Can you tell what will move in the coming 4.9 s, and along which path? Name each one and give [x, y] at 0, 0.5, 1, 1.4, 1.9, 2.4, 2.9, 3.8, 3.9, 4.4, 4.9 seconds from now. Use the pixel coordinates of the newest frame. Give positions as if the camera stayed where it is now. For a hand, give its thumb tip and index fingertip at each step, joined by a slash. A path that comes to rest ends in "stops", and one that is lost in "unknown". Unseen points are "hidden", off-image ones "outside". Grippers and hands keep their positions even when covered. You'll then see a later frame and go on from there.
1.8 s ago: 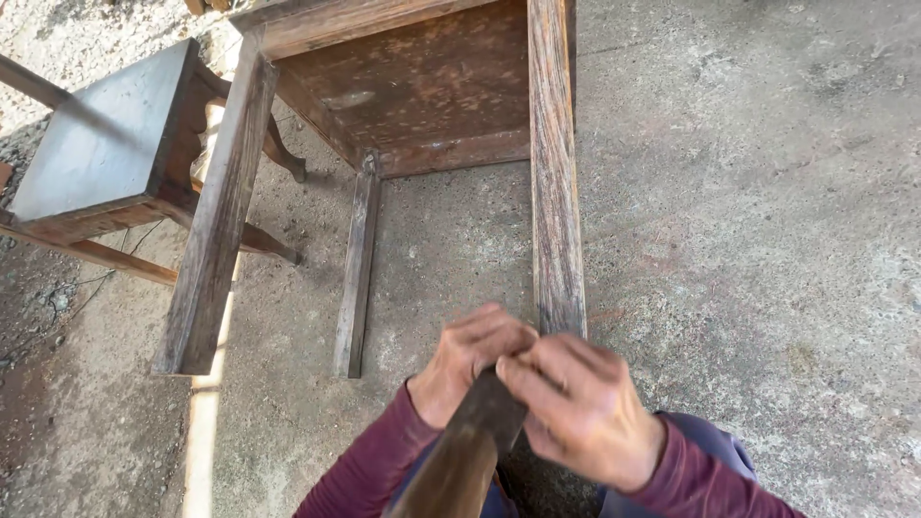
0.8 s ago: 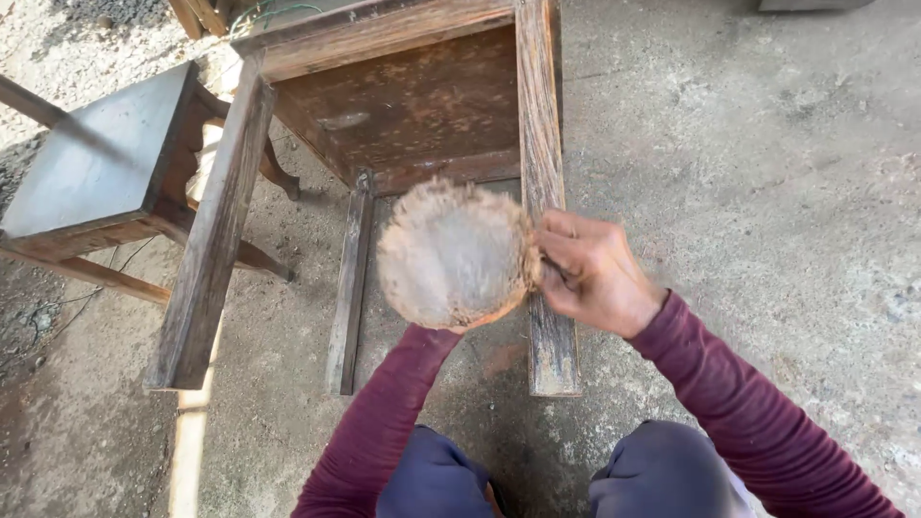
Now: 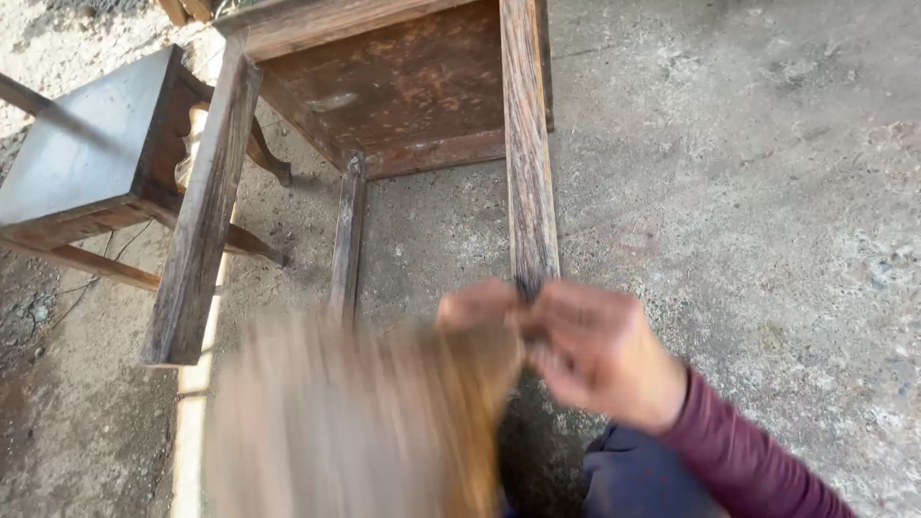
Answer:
long wooden-handled chisel: [424, 388] [614, 287] [562, 389] [588, 222] [567, 222] [472, 450] [540, 265] [297, 426] [290, 438] [303, 418] [309, 402]
small weathered wooden table: [391, 104] [391, 104] [391, 104] [391, 104] [391, 104] [391, 104] [391, 104] [391, 104] [391, 104] [391, 104] [386, 124]
left hand: [513, 350]/[515, 340] [550, 311]/[551, 270] [526, 314]/[527, 300] [537, 314]/[525, 311] [523, 305]/[528, 283] [526, 412]/[517, 353] outside/[521, 490] [455, 345]/[455, 328] [449, 345]/[446, 328] [436, 336]/[433, 323] [430, 337]/[429, 328]
right hand: [536, 354]/[524, 330] [580, 362]/[535, 279] [592, 414]/[548, 330] [529, 313]/[524, 277] [506, 307]/[496, 281] [455, 438]/[444, 405] [567, 387]/[535, 279] [488, 353]/[478, 281] [491, 344]/[484, 280] [504, 203]/[490, 167] [519, 212]/[535, 174]

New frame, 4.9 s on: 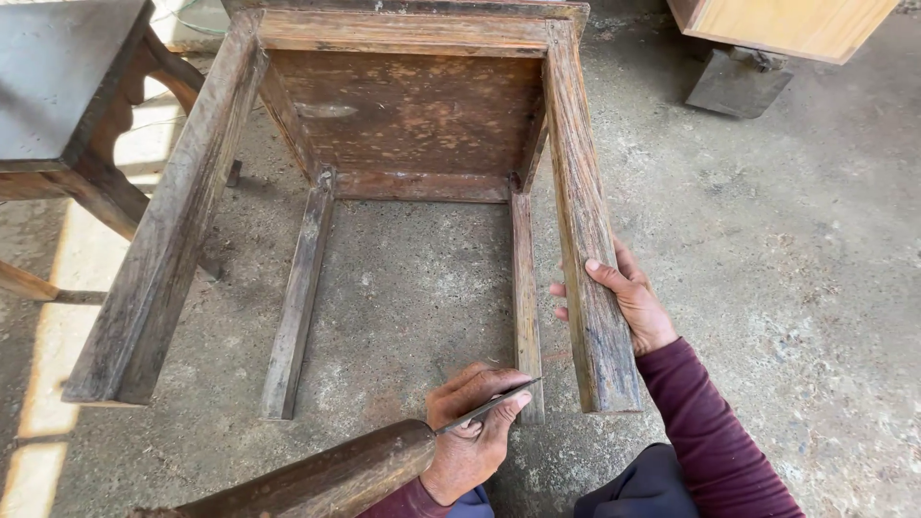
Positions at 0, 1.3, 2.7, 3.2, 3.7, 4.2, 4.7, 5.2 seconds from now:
long wooden-handled chisel: [360, 469] [493, 349] hidden hidden [465, 480] [194, 451] [31, 406] [191, 348]
small weathered wooden table: [410, 141] [422, 142] [448, 142] [427, 136] [419, 141] [428, 143] [430, 127] [443, 124]
left hand: [525, 390]/[522, 379] [629, 308]/[630, 290] unknown
right hand: [594, 263]/[597, 227] [626, 268]/[565, 275] [648, 289]/[625, 236] [637, 256]/[589, 240] [638, 277]/[594, 265] [708, 357]/[650, 318] [747, 324]/[703, 278] [791, 234]/[754, 229]

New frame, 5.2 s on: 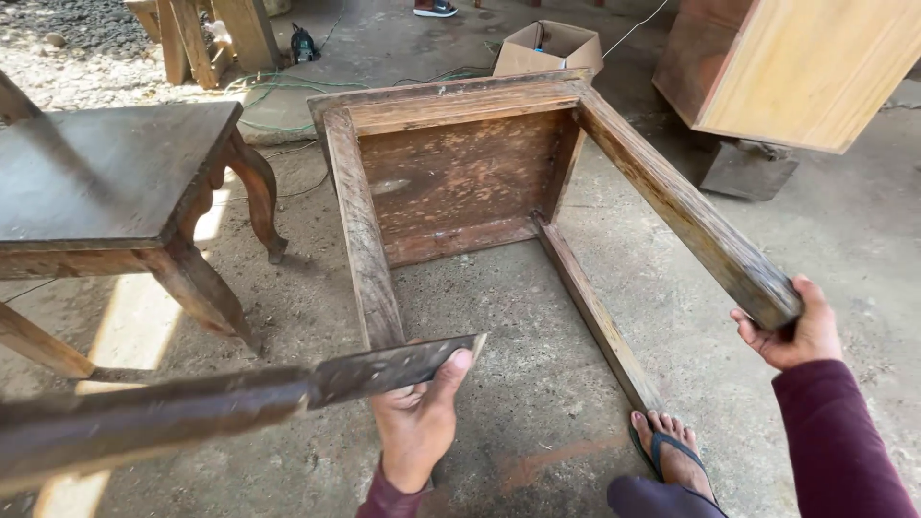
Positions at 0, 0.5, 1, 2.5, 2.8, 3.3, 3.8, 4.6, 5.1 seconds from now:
long wooden-handled chisel: [237, 400] [284, 434] [443, 276] [646, 208] [798, 252] [771, 215] [783, 225] [736, 219] [747, 231]
left hand: [459, 359]/[456, 350] [480, 370]/[473, 349] [597, 298]/[590, 281] [642, 234]/[644, 229] [687, 276]/[685, 270] [690, 267]/[700, 237] [677, 272]/[684, 252] [677, 260]/[676, 233] [707, 302]/[702, 281]
right hand: [796, 281]/[759, 279] [761, 247]/[752, 278] [712, 278]/[659, 271] [679, 262]/[656, 248] [739, 261]/[718, 194] [760, 232]/[729, 232] [828, 232]/[764, 215] [752, 225]/[721, 217] [747, 259]/[727, 240]

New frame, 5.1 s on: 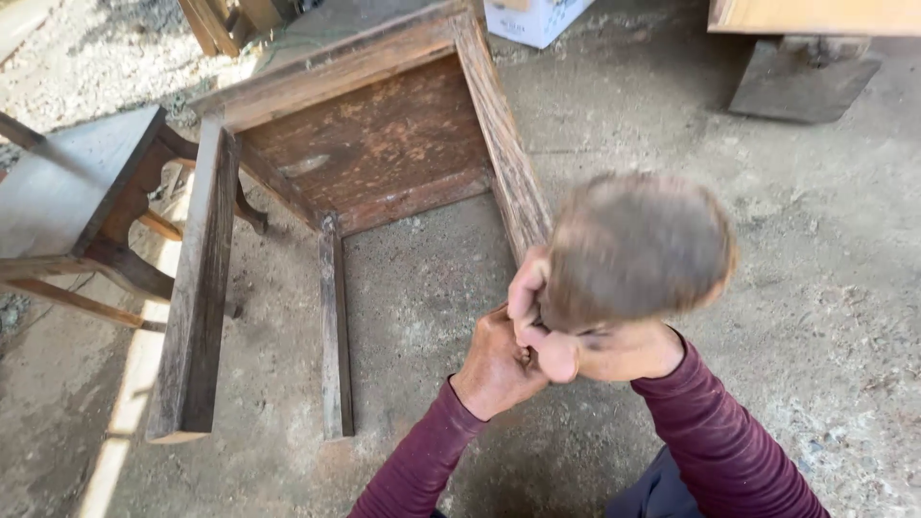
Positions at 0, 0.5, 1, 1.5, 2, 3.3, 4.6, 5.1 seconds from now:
long wooden-handled chisel: [604, 273] [591, 253] [585, 292] [588, 282] [576, 224] [550, 238] [575, 239] [569, 255]
left hand: [561, 354]/[555, 329] [529, 301]/[535, 281] [538, 347]/[548, 305] [533, 325]/[542, 303] [545, 306]/[547, 291] [548, 291]/[541, 251] [564, 340]/[548, 308] [549, 317]/[548, 265]
right hand: [521, 345]/[514, 309] [603, 336]/[520, 290] [586, 363]/[530, 309] [591, 326]/[554, 276] [603, 291]/[533, 282] [587, 293]/[522, 277] [599, 312]/[544, 315] [585, 331]/[526, 307]

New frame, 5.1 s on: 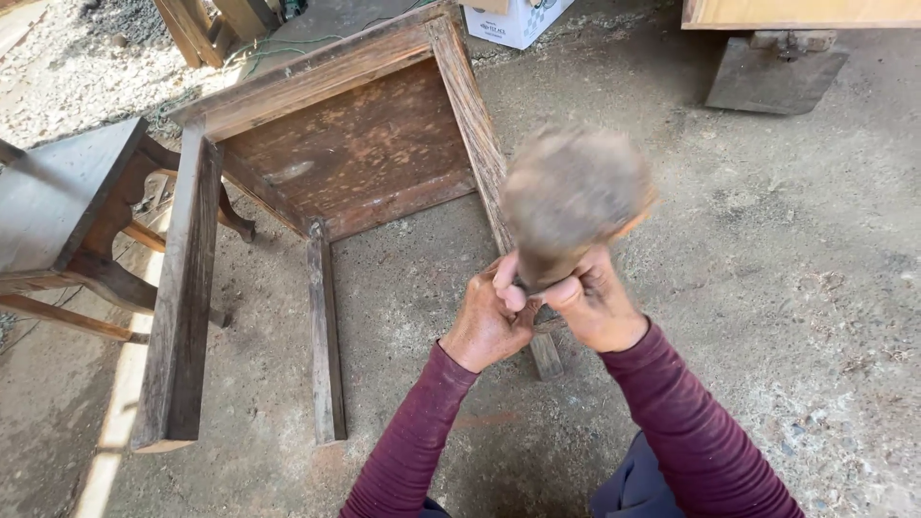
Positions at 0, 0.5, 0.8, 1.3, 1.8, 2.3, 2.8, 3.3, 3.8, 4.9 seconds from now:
long wooden-handled chisel: [554, 237] [527, 242] [542, 265] [547, 236] [560, 226] [558, 241] [550, 205] [546, 199] [506, 226] [466, 185]
left hand: [537, 302]/[535, 249] [525, 292]/[516, 247] [523, 310]/[520, 269] [521, 296]/[524, 259] [514, 299]/[517, 272] [515, 302]/[525, 239] [531, 308]/[527, 255] [550, 260]/[530, 196] [548, 268]/[537, 228] [638, 287]/[631, 250]
right hand: [565, 304]/[511, 287] [552, 288]/[500, 267] [541, 303]/[519, 278] [557, 296]/[503, 279] [559, 291]/[507, 273] [533, 288]/[508, 268] [537, 264]/[520, 280] [479, 253]/[484, 228] [493, 278]/[478, 223] [498, 274]/[508, 180]

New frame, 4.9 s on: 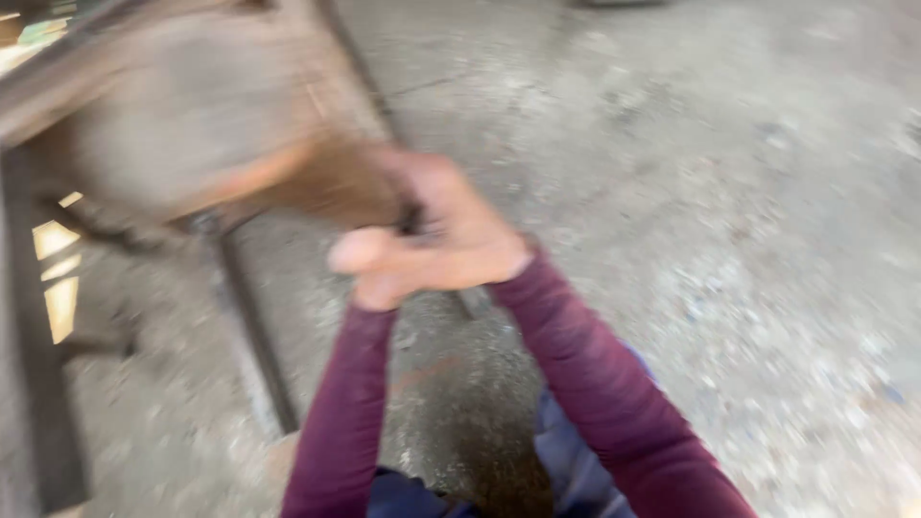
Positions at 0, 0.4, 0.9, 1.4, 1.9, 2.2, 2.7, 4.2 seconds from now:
long wooden-handled chisel: [309, 176] [253, 333] [228, 373] [421, 216] [475, 164] [485, 172] [460, 226] [452, 192]
left hand: [533, 236]/[519, 198] [558, 253]/[564, 222] [380, 320]/[412, 286] [441, 320]/[427, 297] [426, 292]/[432, 276] [423, 296]/[427, 264] [429, 297]/[437, 278] [448, 281]/[440, 281]
right hand: [363, 273]/[346, 163] [289, 379]/[279, 295] [300, 410]/[308, 345] [381, 334]/[373, 303] [379, 261]/[385, 224] [385, 287]/[374, 238] [493, 267]/[409, 300] [458, 268]/[396, 268]

